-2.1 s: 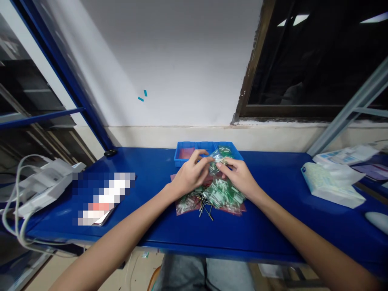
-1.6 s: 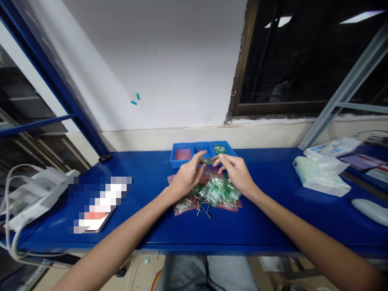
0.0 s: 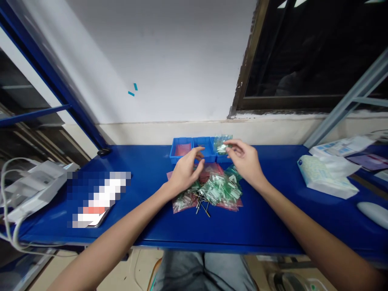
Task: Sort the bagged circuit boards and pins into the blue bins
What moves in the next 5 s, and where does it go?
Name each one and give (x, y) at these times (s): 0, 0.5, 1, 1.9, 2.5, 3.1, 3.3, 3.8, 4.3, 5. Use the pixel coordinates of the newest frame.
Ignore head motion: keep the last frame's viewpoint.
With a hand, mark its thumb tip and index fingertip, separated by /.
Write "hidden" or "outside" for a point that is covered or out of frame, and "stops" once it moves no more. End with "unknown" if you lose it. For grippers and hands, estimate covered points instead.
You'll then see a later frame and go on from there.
pink plastic bag: (212, 170) (212, 170) (212, 170) (212, 170) (208, 168) (211, 161) (209, 156) (205, 168) (204, 163) (209, 158)
left hand: (203, 161)/(206, 150) (196, 158)/(201, 155) (196, 164)/(199, 162) (203, 170)/(204, 169) (199, 172)/(203, 165) (202, 167)/(206, 164) (202, 160)/(204, 163) (202, 154)/(203, 149) (198, 153)/(198, 151) (201, 161)/(203, 158)
right hand: (226, 149)/(223, 145) (232, 149)/(228, 149) (212, 168)/(210, 170) (215, 167)/(214, 165) (217, 164)/(214, 163) (219, 151)/(219, 151) (225, 146)/(225, 140) (213, 155)/(214, 160) (209, 163)/(208, 156) (214, 163)/(210, 152)

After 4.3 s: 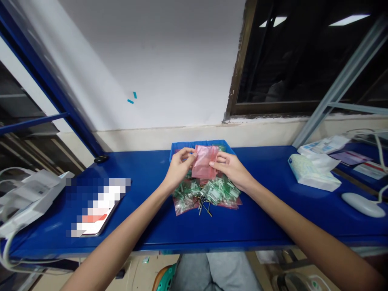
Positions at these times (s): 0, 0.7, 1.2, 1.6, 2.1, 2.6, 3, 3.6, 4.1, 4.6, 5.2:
pink plastic bag: (205, 162) (209, 158) (210, 168) (211, 168) (211, 165) (206, 161) (203, 155) (182, 153) stops
left hand: (198, 154)/(198, 154) (202, 162)/(203, 160) (199, 162)/(204, 157) (198, 164)/(204, 158) (208, 164)/(202, 170) (194, 151)/(198, 151) (199, 158)/(193, 147) (174, 150)/(177, 146) (177, 147)/(181, 144) (200, 182)/(201, 182) (201, 185)/(203, 186)
right hand: (209, 163)/(207, 157) (213, 164)/(209, 154) (215, 165)/(207, 161) (216, 165)/(207, 161) (216, 157)/(214, 152) (214, 164)/(215, 156) (211, 159)/(212, 147) (184, 155)/(185, 151) (192, 148)/(188, 148) (210, 176)/(207, 176) (209, 179)/(209, 174)

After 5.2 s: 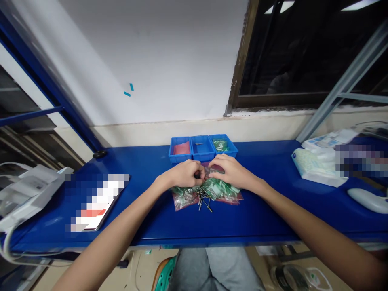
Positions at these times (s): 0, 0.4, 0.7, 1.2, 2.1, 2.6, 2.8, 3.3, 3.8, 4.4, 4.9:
metal pin: hidden hidden hidden (206, 165) (207, 162) (208, 162) (208, 162) (210, 160) stops
left hand: (200, 180)/(203, 181) (203, 180)/(205, 182) (201, 177)/(204, 178) (202, 164)/(204, 166) (204, 161)/(208, 159) (207, 165)/(210, 162) (207, 164)/(211, 163) (214, 164)/(213, 162) (208, 161)/(214, 159) (209, 163)/(212, 159) (206, 162)/(208, 160)
right hand: (209, 175)/(209, 169) (210, 173)/(208, 171) (210, 172)/(209, 171) (209, 169)/(208, 170) (210, 162)/(211, 165) (211, 161)/(211, 163) (211, 163)/(211, 165) (208, 168)/(206, 165) (208, 165)/(211, 169) (212, 161)/(210, 162) (212, 161)/(209, 159)

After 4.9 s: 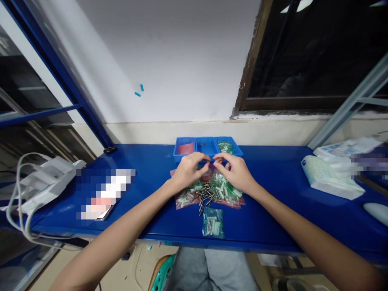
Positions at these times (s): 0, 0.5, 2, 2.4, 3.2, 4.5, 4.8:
metal pin: (212, 160) (206, 145) hidden hidden hidden hidden hidden
small green bag of circuit boards: hidden hidden hidden (203, 161) (213, 162) (216, 157) (213, 157)
left hand: (209, 163)/(211, 162) (200, 154)/(203, 148) (196, 160)/(201, 158) (199, 153)/(205, 150) (205, 164)/(215, 156) (208, 166)/(216, 158) (206, 160)/(209, 148)
right hand: (215, 162)/(212, 160) (213, 147)/(210, 149) (215, 167)/(215, 169) (212, 167)/(211, 160) (215, 160)/(217, 163) (217, 158)/(220, 167) (221, 157)/(219, 156)

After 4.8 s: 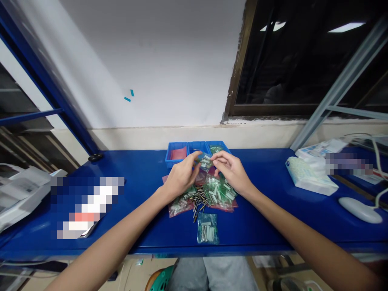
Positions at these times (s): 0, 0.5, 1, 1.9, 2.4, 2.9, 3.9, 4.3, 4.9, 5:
small green bag of circuit boards: (206, 162) (208, 167) (216, 153) (216, 150) stops
small green bag of circuit boards: hidden hidden hidden hidden hidden (211, 177) (209, 170) (204, 168) (206, 163) (205, 163)
left hand: (199, 164)/(201, 153) (209, 179)/(205, 170) (209, 150)/(212, 149) (195, 160)/(200, 161) (195, 171)/(201, 169) (193, 170)/(201, 163) (202, 172)/(205, 170) (198, 169)/(204, 170) (198, 171)/(204, 161) (197, 171)/(203, 160)
right hand: (213, 161)/(212, 161) (210, 163)/(208, 155) (221, 150)/(218, 148) (211, 173)/(210, 173) (208, 174)/(209, 174) (210, 170)/(207, 171) (207, 162)/(205, 162) (212, 170)/(201, 165) (208, 163)/(209, 157) (208, 162)/(209, 155)

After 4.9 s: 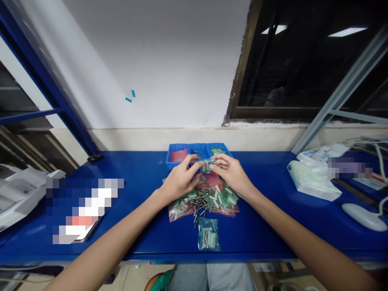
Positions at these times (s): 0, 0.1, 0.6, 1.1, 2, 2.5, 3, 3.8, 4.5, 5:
small green bag of circuit boards: (207, 166) (206, 167) (205, 169) (206, 165) (205, 171) (220, 150) (220, 154) stops
small green bag of circuit boards: (231, 180) (231, 180) (231, 180) (231, 180) (231, 180) (231, 180) (231, 180) (231, 180) (232, 183) (211, 172)
left hand: (199, 174)/(205, 165) (198, 174)/(205, 164) (197, 167)/(200, 165) (205, 176)/(204, 165) (201, 169)/(203, 169) (214, 152)/(215, 144) (215, 152)/(216, 152) (195, 167)/(200, 166) (199, 171)/(202, 170) (202, 174)/(206, 168)
right hand: (210, 166)/(210, 160) (209, 166)/(210, 158) (207, 165)/(205, 167) (204, 169)/(206, 174) (205, 169)/(206, 162) (224, 149)/(226, 155) (224, 155)/(222, 149) (220, 179)/(219, 176) (228, 179)/(234, 175) (210, 165)/(214, 165)

